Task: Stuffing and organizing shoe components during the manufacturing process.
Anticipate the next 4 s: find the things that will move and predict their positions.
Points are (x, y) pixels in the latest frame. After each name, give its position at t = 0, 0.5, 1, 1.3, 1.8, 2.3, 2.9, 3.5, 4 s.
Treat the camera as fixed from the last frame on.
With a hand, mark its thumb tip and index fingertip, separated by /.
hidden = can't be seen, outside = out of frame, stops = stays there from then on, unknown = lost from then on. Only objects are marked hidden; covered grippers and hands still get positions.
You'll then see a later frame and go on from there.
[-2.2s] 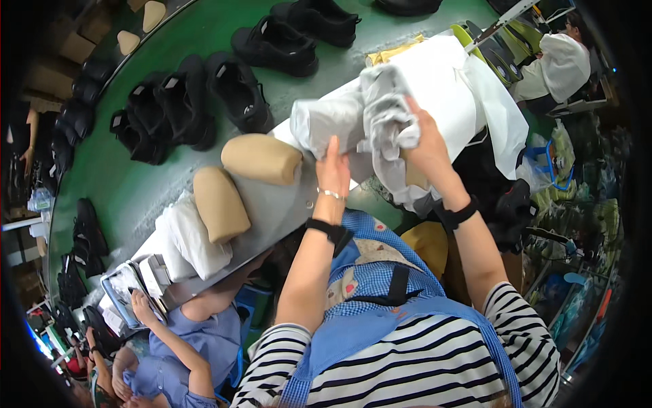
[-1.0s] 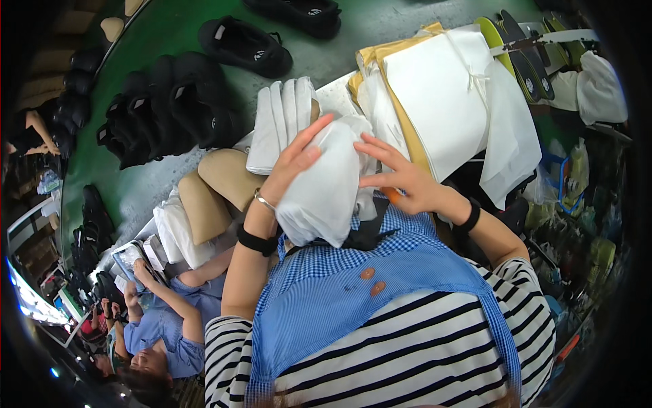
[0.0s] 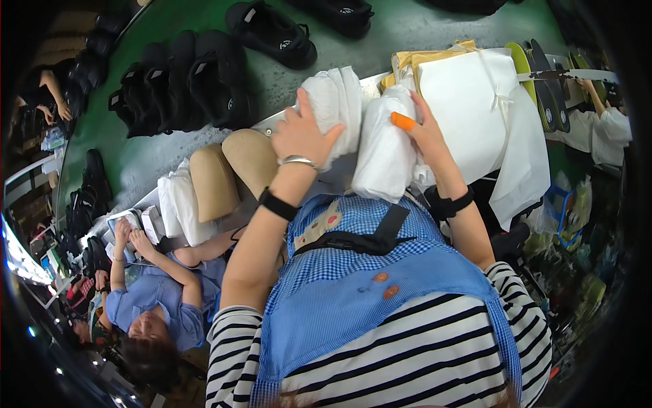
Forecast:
large stack of tissue-wrapped shoe inserts: (387, 143) (399, 131) (390, 137) (391, 126) (354, 105) (332, 117) (348, 148) (315, 127) (323, 133)
small stack of tissue-wrapped shoe inserts: (332, 110) (338, 118) (321, 134) (318, 124) (316, 136) (309, 138) (327, 160) (320, 147) (327, 152)
left hand: (341, 128)/(294, 93) (334, 113)/(320, 105) (332, 149)/(279, 127) (312, 135)/(272, 116) (310, 130)/(284, 122) (324, 179)/(296, 133) (320, 193)/(301, 153) (361, 166)/(336, 130) (187, 134)/(176, 115)
right hand: (394, 120)/(405, 96) (392, 105)/(397, 69) (376, 117)/(378, 80) (396, 92)/(393, 62) (329, 99)/(333, 56) (334, 98)/(339, 66) (342, 116)/(339, 99) (353, 116)/(339, 110) (354, 101)/(345, 82)

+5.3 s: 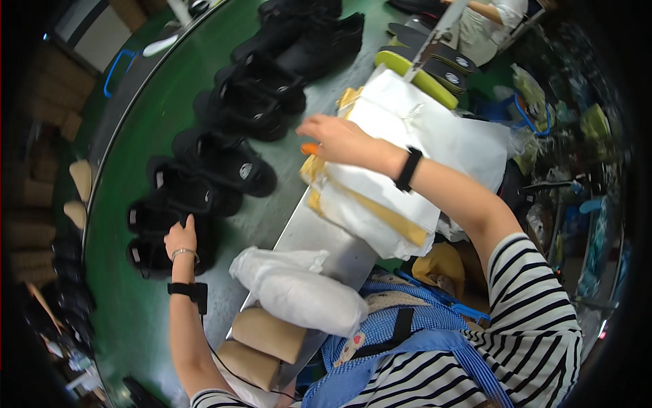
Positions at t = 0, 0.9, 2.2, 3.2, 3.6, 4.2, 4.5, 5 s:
large printed cardboard box of white stuffing: hidden hidden hidden (512, 368) (495, 373) (507, 369) (498, 367) (498, 365)
black shoe: (163, 221) (165, 228) (165, 252) hidden hidden hidden hidden hidden
left hand: (190, 220)/(181, 227) (193, 229)/(179, 231) (193, 259)/(180, 262) (213, 172)/(200, 166) (378, 152)/(348, 138) (554, 306)/(557, 288) (549, 294)/(552, 281) (544, 297)/(544, 284)
right hand: (309, 151)/(303, 136) (417, 173)/(411, 158) (323, 18)/(321, 6) (503, 376)/(506, 375) (501, 391)/(509, 392) outside outside outside

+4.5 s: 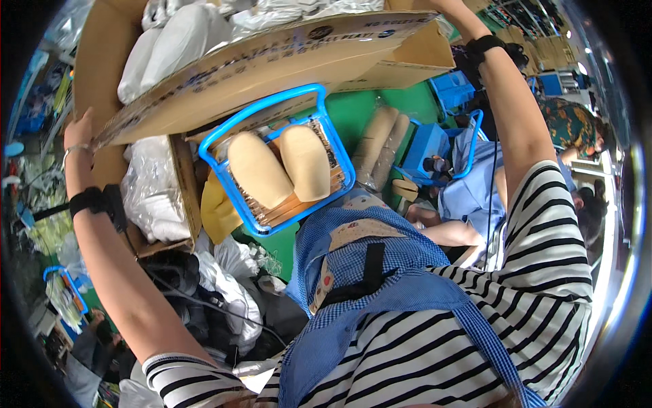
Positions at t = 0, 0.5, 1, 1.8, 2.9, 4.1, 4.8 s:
large printed cardboard box of white stuffing: (255, 56) (247, 53) (253, 26) (110, 173) (172, 41) (182, 110) (181, 135)
bundle of tissue-wrapped toe inserts: hidden hidden hidden hidden (310, 56) (305, 80) (311, 90)
left hand: (90, 107)/(81, 119) (101, 123)/(95, 137) (47, 132)/(46, 144) (72, 350)/(72, 346) outside (222, 77)/(201, 83) (223, 103)/(201, 109)
right hand: outside outside outside outside (320, 57)/(321, 58) (284, 91)/(282, 89) (316, 104)/(314, 93)

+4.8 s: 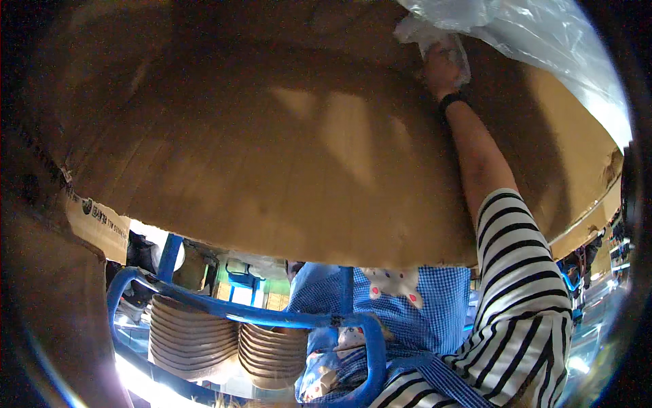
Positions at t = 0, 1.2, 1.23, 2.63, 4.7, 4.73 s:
white tissue-wrapped toe insert: hidden hidden hidden (308, 388) (236, 353) (235, 352)
bundle of tissue-wrapped toe inserts: (438, 46) outside outside (220, 357) (255, 362) (255, 362)
black shoe: hidden hidden hidden (299, 382) (338, 343) (336, 343)
left hand: (109, 350)/(69, 325) outside outside (314, 385)/(306, 382) (324, 333)/(330, 331) (323, 334)/(329, 332)
right hand: (424, 68)/(437, 52) outside outside (218, 371)/(214, 362) (237, 360)/(228, 354) (237, 359)/(228, 353)

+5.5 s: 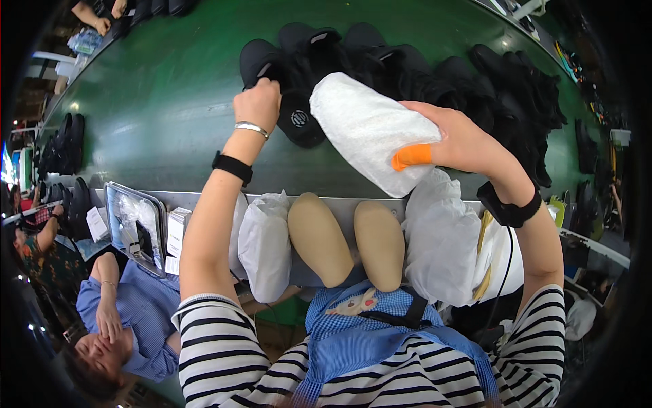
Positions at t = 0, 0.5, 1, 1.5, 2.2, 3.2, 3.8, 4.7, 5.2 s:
large stack of tissue-wrapped shoe inserts: (436, 224) (436, 224) (436, 224) (436, 224) (436, 224) (436, 224) (439, 240) (437, 250) (437, 250)
white tissue-wrapped toe insert: (372, 133) (306, 107) (275, 86) hidden hidden (200, 82) stops
bundle of tissue-wrapped toe inserts: (448, 260) (448, 260) (448, 260) (448, 260) (448, 260) (448, 260) (476, 240) (508, 269) hidden
white tissue-wrapped toe insert: hidden hidden hidden hidden hidden hidden hidden (532, 252) (505, 232)
black shoe: (280, 92) (271, 78) (279, 88) (268, 89) (248, 83) (210, 92) stops
black shoe: (318, 56) (318, 56) (318, 56) (318, 56) (318, 56) (309, 99) (275, 94) stops
left hand: (279, 92)/(270, 94) (269, 85)/(246, 76) (256, 88)/(251, 77) (246, 92)/(238, 80) (240, 87)/(223, 66) (308, 134)/(306, 107) (459, 256)/(474, 239) (513, 249)/(506, 251) (477, 230)/(473, 223)
right hand: (403, 158)/(398, 111) (306, 104)/(321, 107) (266, 98)/(277, 82) (261, 94)/(265, 91) (246, 83)/(249, 80) (458, 181)/(464, 161) (462, 267)/(478, 254) (520, 282)/(512, 259) (499, 260)/(491, 244)

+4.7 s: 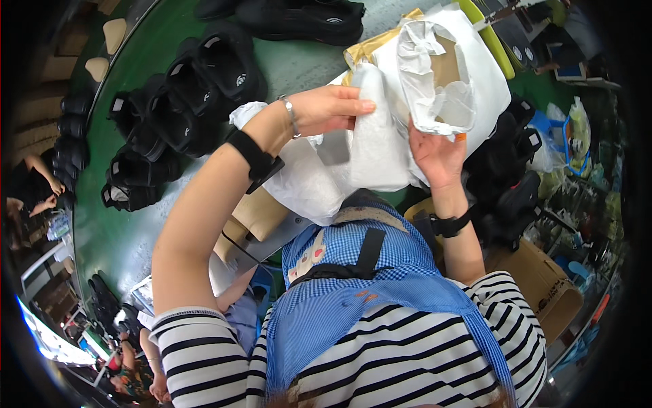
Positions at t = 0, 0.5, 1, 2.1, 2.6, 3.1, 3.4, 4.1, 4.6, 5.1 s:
white tissue-wrapped toe insert: (435, 76) (373, 87) (164, 149) (116, 178) (126, 195) (130, 196) (127, 198) (121, 204) stops
black shoe: (143, 168) (143, 168) (143, 168) (143, 168) (127, 183) (128, 192) (130, 197) (120, 202) (124, 197) (124, 197)
black shoe: (138, 124) (138, 124) (138, 124) (138, 124) (138, 124) (138, 124) (138, 124) (138, 124) (120, 162) (141, 125)
black shoe: (175, 117) (175, 117) (175, 117) (175, 117) (175, 117) (175, 117) (175, 117) (175, 117) (153, 151) (186, 114)
black sneaker with red accent: (301, 20) (301, 20) (301, 20) (301, 20) (301, 20) (301, 20) (301, 20) (301, 20) (301, 20) (297, 33)
left hand: (370, 102)/(375, 110) (335, 116)/(338, 110) (125, 130)/(162, 103) (125, 219)/(139, 194) (163, 191)/(156, 189) (161, 201)/(156, 199) (163, 210)/(162, 201) (140, 200)/(128, 193) (153, 171)/(144, 170) (178, 133)/(170, 135)
right hand: (461, 121)/(430, 102) (410, 117)/(386, 109) (210, 155)/(199, 102) (129, 162)/(136, 145) (126, 186)/(138, 175) (131, 192)/(130, 184) (143, 202)/(140, 195) (142, 107)/(144, 98) (236, 11)/outside outside

